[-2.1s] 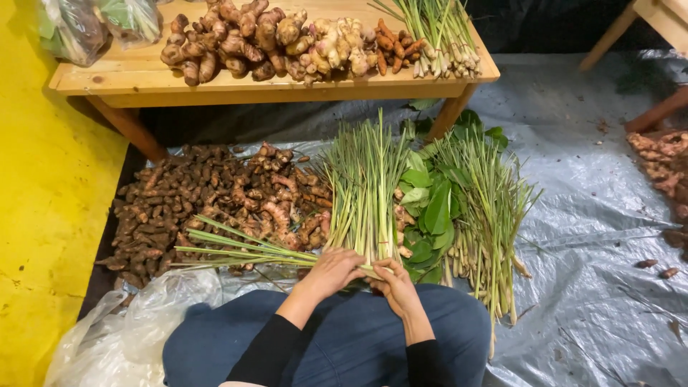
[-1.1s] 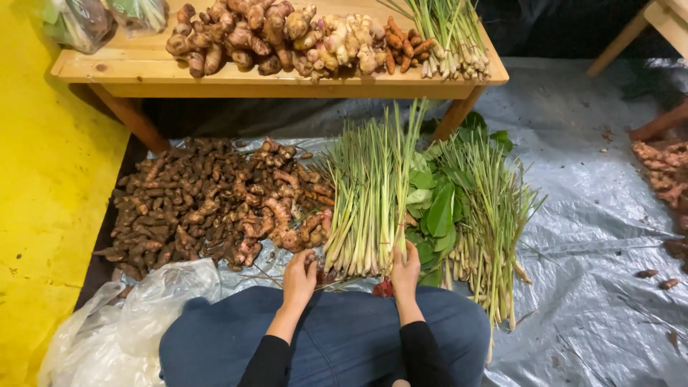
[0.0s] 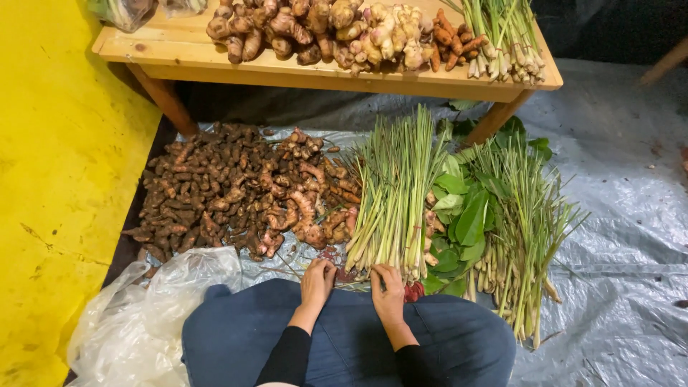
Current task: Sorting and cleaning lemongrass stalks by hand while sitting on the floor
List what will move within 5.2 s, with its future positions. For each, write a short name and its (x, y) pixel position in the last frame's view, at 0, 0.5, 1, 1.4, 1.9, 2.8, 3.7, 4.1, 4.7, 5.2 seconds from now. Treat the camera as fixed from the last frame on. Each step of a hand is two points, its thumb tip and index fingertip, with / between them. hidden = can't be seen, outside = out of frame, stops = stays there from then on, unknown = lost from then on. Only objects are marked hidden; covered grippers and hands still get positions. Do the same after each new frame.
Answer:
tied lemongrass bundle: hidden hidden (367, 207) (369, 209) (370, 205) (370, 208) (359, 206) (341, 184) (352, 192) (382, 212)
left hand: (334, 270)/(332, 271) (352, 277)/(353, 274) (358, 253)/(348, 227) (359, 253)/(350, 246) (355, 242)/(358, 244) (354, 262)/(360, 254) (335, 246)/(342, 244) (317, 246)/(322, 232) (335, 259)/(336, 244) (321, 266)/(341, 263)
right hand: (372, 274)/(373, 265) (374, 268)/(369, 266) (383, 272)/(377, 259) (373, 273)/(371, 258) (360, 244)/(365, 246) (354, 254)/(363, 255) (369, 235)/(370, 235) (370, 234)/(371, 235) (353, 237)/(344, 221) (360, 240)/(357, 232)

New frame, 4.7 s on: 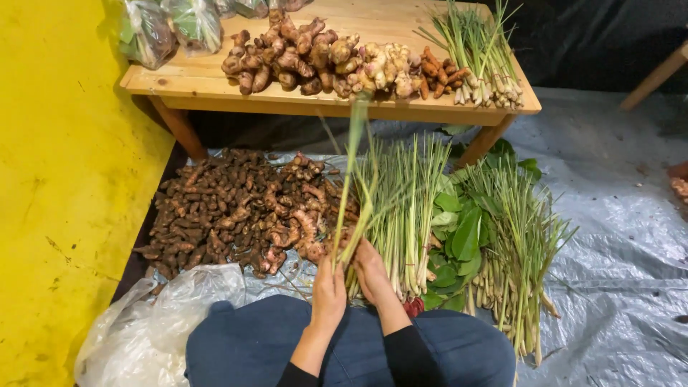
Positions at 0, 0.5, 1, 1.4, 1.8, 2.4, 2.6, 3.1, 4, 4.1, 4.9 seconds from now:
tied lemongrass bundle: (355, 204) (384, 224) (334, 225) (305, 264) (309, 287) (311, 290) (319, 293) (326, 284) (329, 283) (329, 282) (309, 244)
left hand: (340, 267)/(341, 253) (326, 277)/(346, 274) (344, 279)/(339, 260) (357, 293)/(358, 278) (356, 277)/(347, 279) (371, 270)/(357, 271) (380, 280)/(366, 282) (382, 255)/(377, 255) (383, 251)/(387, 242) (388, 256)/(394, 244) (371, 278)/(379, 269)
right hand: (356, 247)/(348, 233) (363, 250)/(360, 243) (354, 285)/(347, 281) (367, 297)/(363, 286) (379, 263)/(386, 244) (405, 256)/(403, 233) (384, 267)/(391, 238) (383, 257)/(389, 251) (423, 240)/(411, 226) (423, 233)/(412, 219) (380, 279)/(385, 271)

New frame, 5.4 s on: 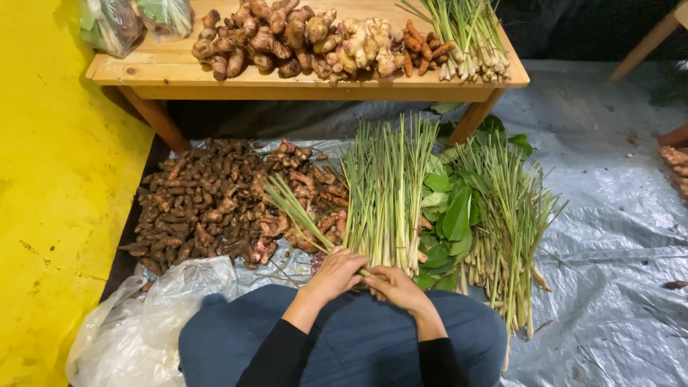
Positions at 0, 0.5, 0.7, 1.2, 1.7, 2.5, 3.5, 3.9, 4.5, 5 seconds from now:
tied lemongrass bundle: (315, 231) (383, 202) (414, 197) (413, 195) (409, 196) stops
lemongrass stalk bunch: hidden hidden hidden hidden hidden (352, 219) (331, 238) (351, 220) (348, 204) (340, 201)
left hand: (361, 281)/(366, 267) (351, 275)/(350, 253) (346, 275)/(345, 256) (333, 277)/(330, 267) (356, 274)/(339, 249) (343, 268)/(344, 263) (330, 292)/(333, 280) (337, 287)/(338, 268) stops
right hand: (368, 279)/(365, 275) (402, 244)/(408, 232) (407, 236)/(419, 225) (408, 236)/(417, 222) (394, 261)/(401, 241) (354, 277)/(356, 269) (354, 280)/(347, 282) (346, 280)/(339, 276) (345, 281)/(348, 275) (344, 276)/(342, 263)

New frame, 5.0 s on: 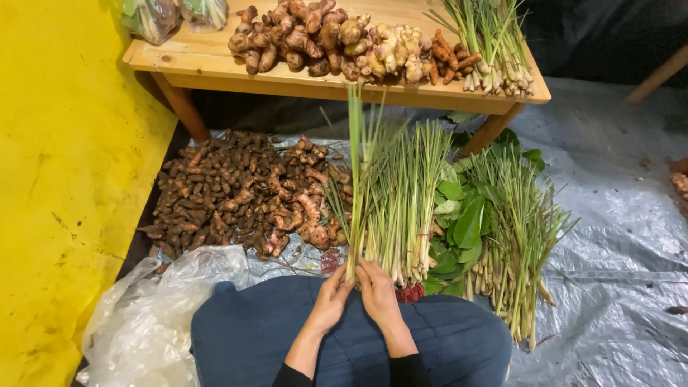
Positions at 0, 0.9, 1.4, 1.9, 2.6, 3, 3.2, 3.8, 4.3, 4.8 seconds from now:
lemongrass stalk bunch: (358, 199) (318, 214) (272, 319) (290, 332) (306, 327) (309, 322) (310, 320) (321, 313) (298, 308) (290, 303)
left hand: (353, 282)/(353, 261) (349, 282)/(352, 249) (353, 281)/(346, 279) (341, 279)/(343, 295) (331, 277)/(334, 286) (326, 269)/(331, 278) (328, 261)/(333, 270) (334, 253)/(341, 255) (325, 242)/(323, 246) (320, 249)/(318, 247)
right hand: (358, 272)/(357, 259) (361, 273)/(355, 259) (364, 262)/(360, 258) (359, 266)/(351, 258) (355, 271)/(352, 269) (364, 263)/(360, 256) (367, 257)/(355, 253) (340, 264)/(357, 235) (351, 257)/(350, 252) (331, 264)/(336, 260)

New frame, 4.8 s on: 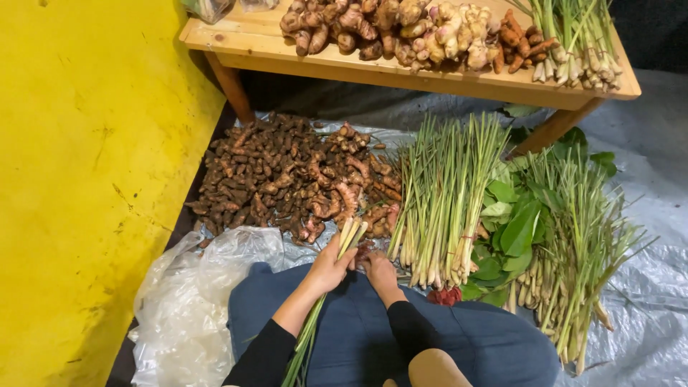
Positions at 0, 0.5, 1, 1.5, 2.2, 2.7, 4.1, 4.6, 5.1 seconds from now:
tied lemongrass bundle: (473, 206) (473, 206) (473, 206) (473, 206) (473, 206) (473, 206) (473, 206) (473, 206) (454, 212)
lemongrass stalk bunch: (319, 301) (327, 293) (344, 299) (327, 308) (328, 291) (340, 288) (353, 236) (447, 225) (431, 214)
left hand: (355, 250)/(352, 247) (366, 251)/(359, 252) (382, 271)/(383, 271) (396, 282)/(389, 280) (398, 281)/(398, 278) (398, 268)/(391, 269) (403, 281)/(402, 279) (429, 287)/(425, 274) (427, 259)/(423, 255)
right hand: (362, 263)/(367, 260) (379, 250)/(379, 249) (417, 272)/(415, 278) (419, 271)/(432, 245) (402, 277)/(413, 262) (410, 267)/(412, 268) (416, 288)/(408, 283) (425, 292)/(427, 277) (436, 256)/(461, 248)

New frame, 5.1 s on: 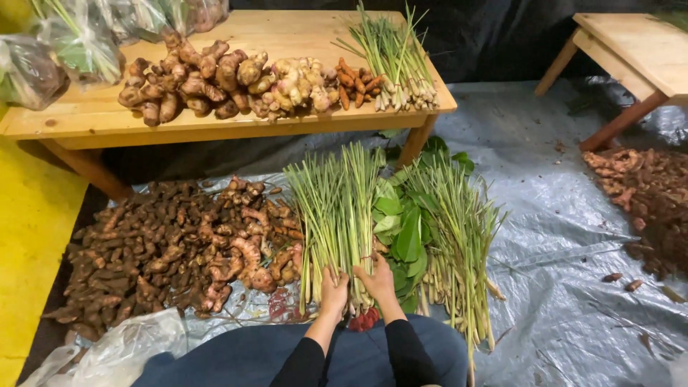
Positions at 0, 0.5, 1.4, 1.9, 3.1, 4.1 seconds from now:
tied lemongrass bundle: (364, 228) (368, 224) (386, 221) (414, 158) (423, 37) (420, 45)
tied lemongrass bundle: (358, 224) (362, 221) (383, 218) (407, 155) (415, 36) (412, 45)
lemongrass stalk bunch: (339, 231) (339, 227) (352, 219) (388, 157) (399, 30) (398, 43)
left hand: (345, 274)/(341, 272) (356, 266)/(349, 263) (365, 271)/(365, 264) (386, 218)/(384, 195) (420, 66)/(415, 54) (403, 101)/(412, 76)
right hand: (354, 269)/(376, 254) (369, 275)/(374, 260) (381, 280)/(391, 261) (396, 253)/(415, 223) (428, 65)/(433, 53) (417, 91)/(413, 64)

